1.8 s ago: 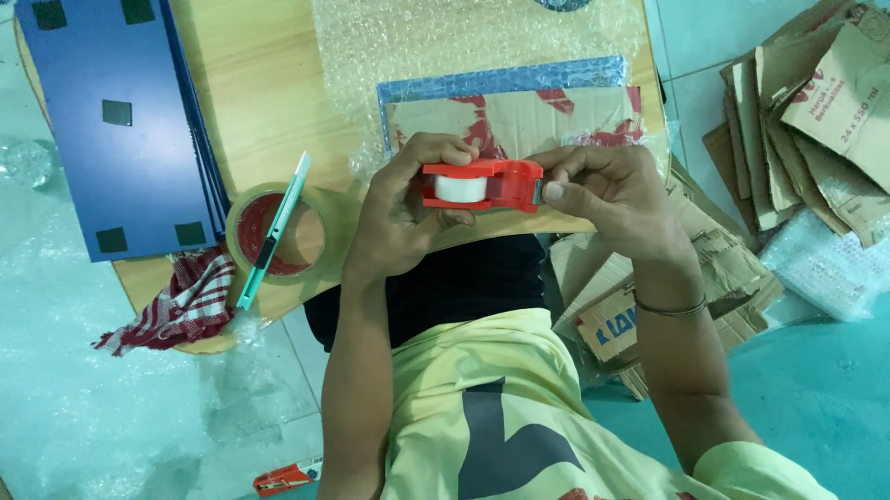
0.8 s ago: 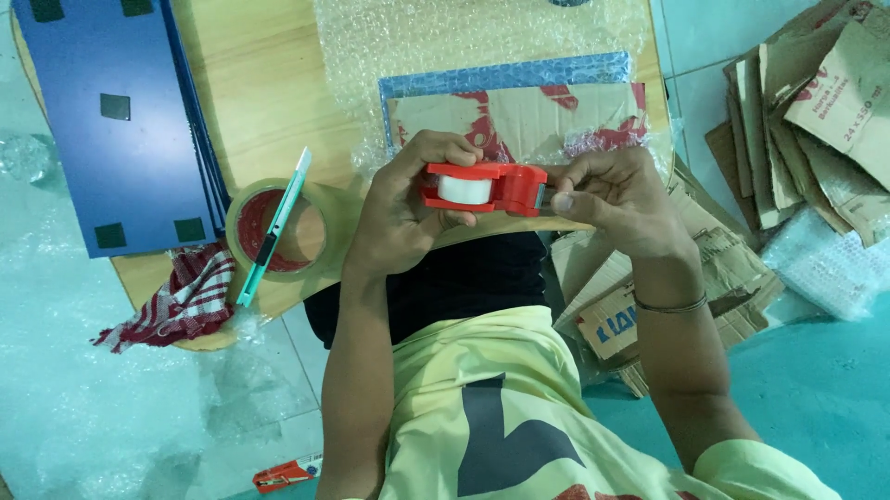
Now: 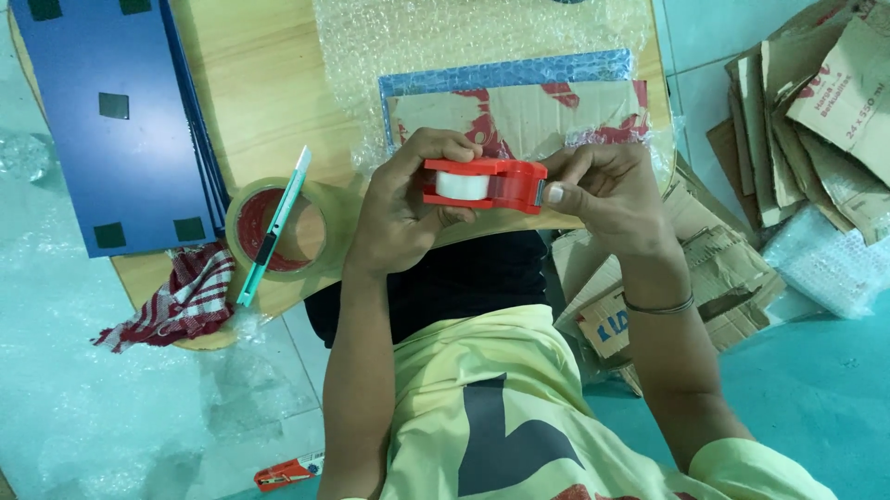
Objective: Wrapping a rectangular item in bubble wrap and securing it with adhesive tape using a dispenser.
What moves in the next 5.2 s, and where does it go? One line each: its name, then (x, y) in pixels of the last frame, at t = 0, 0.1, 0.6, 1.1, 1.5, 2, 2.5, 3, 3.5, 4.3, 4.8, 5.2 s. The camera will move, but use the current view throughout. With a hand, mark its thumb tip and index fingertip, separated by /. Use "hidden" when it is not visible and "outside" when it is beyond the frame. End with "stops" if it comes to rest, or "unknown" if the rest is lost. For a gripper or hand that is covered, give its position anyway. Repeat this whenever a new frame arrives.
red tape dispenser: (484, 185) (485, 185) (486, 183) (485, 185) (486, 185) (473, 178) (463, 169) (262, 108) (251, 93) (263, 73) stops
clear bubble wrap sheet: (494, 58) (494, 58) (494, 58) (494, 58) (494, 58) (494, 58) (494, 58) (492, 59) (488, 57) (532, 44) (508, 58) (510, 61)
left hand: (479, 214)/(470, 157) (481, 216)/(472, 158) (484, 213)/(473, 158) (483, 216)/(474, 159) (481, 216)/(473, 156) (468, 213)/(457, 149) (461, 205)/(442, 140) (308, 150)/(212, 64) (221, 124)/(233, 57) (517, 92)/(508, 85) (467, 133)/(448, 121) (433, 163)/(425, 159)
right hand: (539, 188)/(551, 194) (537, 188)/(550, 196) (536, 195)/(549, 197) (539, 191)/(551, 197) (540, 185)/(548, 194) (584, 191)/(584, 196) (525, 187)/(594, 100) (506, 174)/(556, 86) (503, 175)/(544, 95) (493, 186)/(542, 83) (489, 174)/(543, 69) (484, 166)/(540, 73)

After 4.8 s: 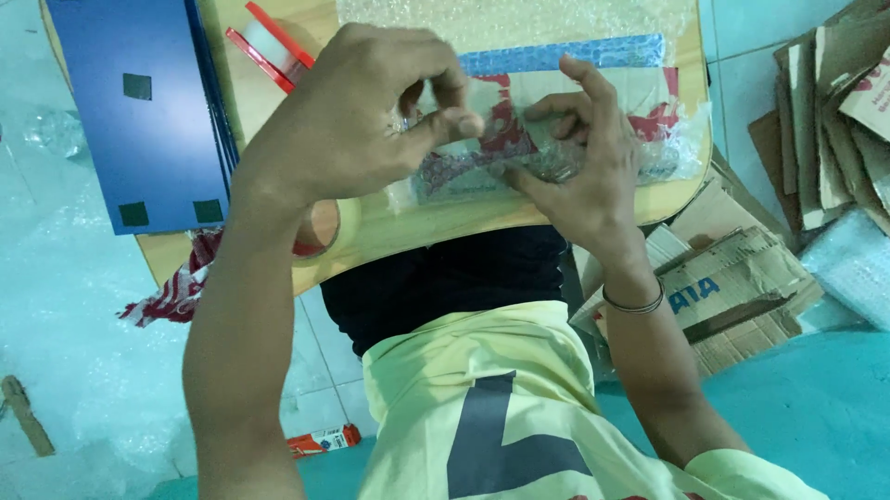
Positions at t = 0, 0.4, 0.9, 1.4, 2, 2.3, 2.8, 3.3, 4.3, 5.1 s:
red tape dispenser: (274, 50) (274, 50) (274, 50) (274, 50) (274, 50) (274, 50) (274, 50) (274, 50) (282, 71) (382, 243)
clear bubble wrap sheet: (528, 49) (530, 52) (528, 50) (532, 46) (529, 40) (524, 43) (522, 50) (522, 51) (506, 42) (506, 42)
left hand: (480, 129)/(460, 116) (447, 157)/(438, 153) (431, 150)/(433, 143) (437, 141)/(438, 122) (430, 132)/(439, 94) (449, 136)/(437, 80) (433, 132)/(437, 93) (429, 122)/(434, 115) (244, 93)/(241, 72) (360, 225)/(378, 188)
right hand: (505, 169)/(567, 61) (500, 162)/(563, 65) (498, 163)/(561, 65) (495, 161)/(498, 158) (455, 181)/(464, 165) (453, 181)/(462, 161) (451, 186)/(458, 155) (450, 186)/(487, 130) (558, 184)/(585, 152) (421, 284)/(432, 226)

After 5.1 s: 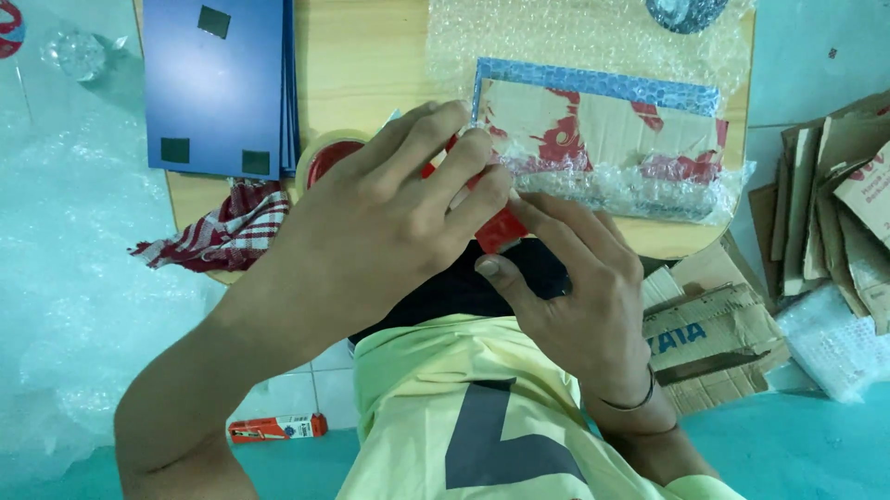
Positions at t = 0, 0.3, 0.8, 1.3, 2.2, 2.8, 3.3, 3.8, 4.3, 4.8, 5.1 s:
red tape dispenser: (480, 208) (478, 203) (486, 189) (490, 196) (462, 151) (356, 42) stops
clear bubble wrap sheet: (591, 67) (591, 67) (591, 67) (591, 67) (591, 67) (591, 67) (591, 67) (591, 67) (608, 78) stops
left hand: (448, 191)/(486, 158) (445, 191)/(487, 156) (442, 164)/(491, 126) (434, 172)/(490, 133) (386, 153)/(462, 96) (331, 72)/(335, 9) (536, 241)/(517, 198) (548, 244)/(548, 235) (580, 156)/(567, 154) (571, 161)/(565, 155) (562, 156)/(562, 140)
right hand: (479, 264)/(507, 211) (496, 254)/(504, 234) (526, 257)/(537, 261) (527, 258)/(539, 260) (548, 266)/(555, 270) (530, 262)/(531, 245) (531, 258)/(611, 210) (545, 256)/(623, 209) (584, 197)/(611, 188) stops

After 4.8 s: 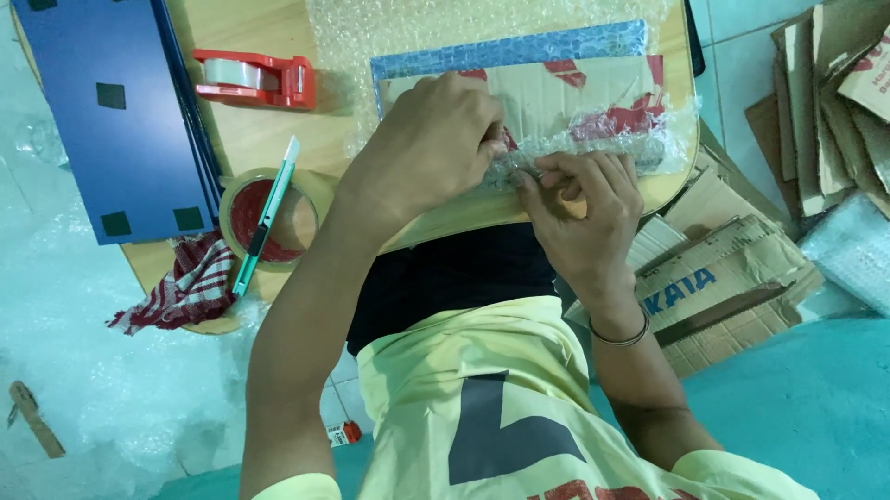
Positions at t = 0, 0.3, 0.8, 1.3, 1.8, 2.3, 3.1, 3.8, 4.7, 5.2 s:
red tape dispenser: (256, 79) (256, 79) (256, 79) (256, 79) (256, 79) (256, 79) (258, 82) (407, 196) (415, 203) (413, 217)
clear bubble wrap sheet: (503, 44) (504, 47) (503, 47) (503, 50) (504, 50) (506, 49) (462, 56) stops
left hand: (492, 145)/(484, 141) (487, 139)/(480, 124) (486, 120)/(482, 117) (488, 120)/(469, 82) (498, 127)/(476, 94) (497, 124)/(478, 96) (222, 110)/(222, 47) (358, 235)/(369, 169) (363, 237)/(383, 184) (348, 253)/(381, 199)
right hand: (524, 180)/(538, 164) (520, 178)/(537, 162) (518, 177)/(538, 156) (513, 176)/(539, 149) (511, 178)/(540, 149) (514, 180)/(543, 148) (581, 208)/(571, 209) (479, 255)/(494, 179) (477, 250)/(492, 256) (493, 260)/(514, 264)

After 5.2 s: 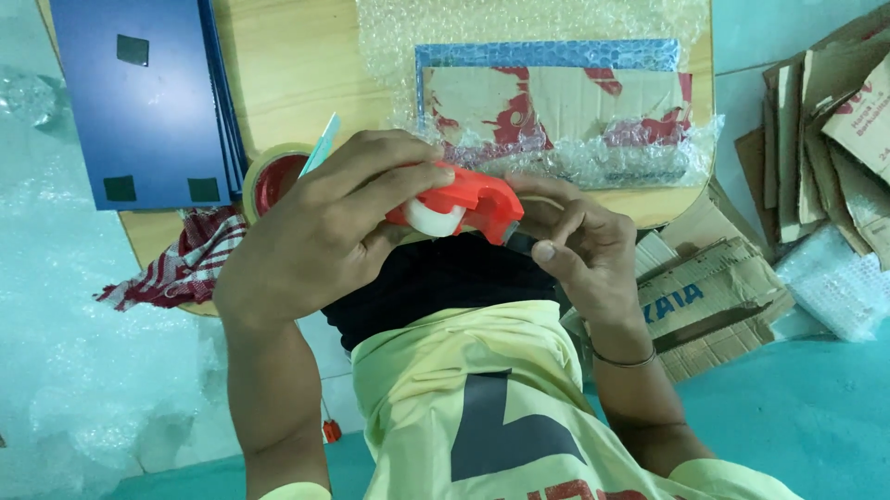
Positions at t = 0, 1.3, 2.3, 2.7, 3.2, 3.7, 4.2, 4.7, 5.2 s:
red tape dispenser: (459, 203) (465, 217) (478, 234) (478, 233) (452, 221) (280, 61) (328, 84) stops
left hand: (394, 231)/(446, 178) (409, 243)/(450, 186) (418, 247)/(467, 199) (418, 249)/(468, 200) (395, 236)/(439, 176) (277, 109)/(240, 25) (357, 140)/(368, 52) (572, 200)/(565, 188) (587, 168)/(590, 139)
right hand: (534, 253)/(554, 259) (525, 251)/(556, 252) (539, 263)/(563, 259) (539, 262)/(565, 260) (556, 265)/(576, 260) (549, 268)/(551, 246) (538, 267)/(543, 237) (570, 253)/(583, 208) (626, 169)/(654, 96)

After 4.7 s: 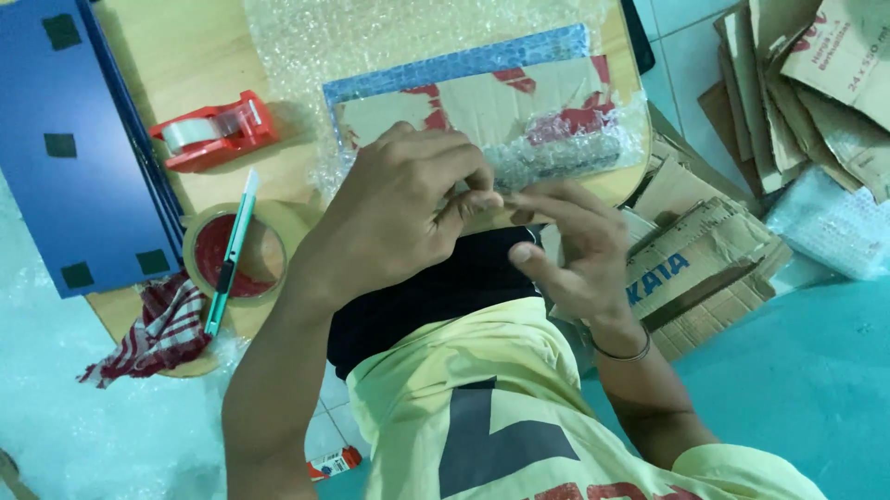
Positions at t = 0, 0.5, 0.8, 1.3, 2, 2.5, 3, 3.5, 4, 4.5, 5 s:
clear bubble wrap sheet: (445, 56) (439, 43) (442, 42) (444, 46) (437, 49) (429, 49) (432, 52) (420, 55) (417, 56) (426, 44) (427, 27)
left hand: (491, 201)/(478, 194) (508, 159)/(501, 130) (521, 149)/(513, 126) (534, 141)/(536, 128) (518, 110)/(533, 105) (503, 93)/(521, 90) (535, 82)/(524, 78) (514, 79)/(523, 54) (527, 98)/(517, 63) (508, 108)/(519, 72) (521, 111)/(524, 78)
right hand: (514, 249)/(518, 200) (559, 144)/(561, 66) (569, 137)/(575, 74) (578, 144)/(593, 69) (551, 138)/(593, 64) (552, 139)/(581, 60) (551, 137)/(581, 59) (538, 134)/(583, 56) stops

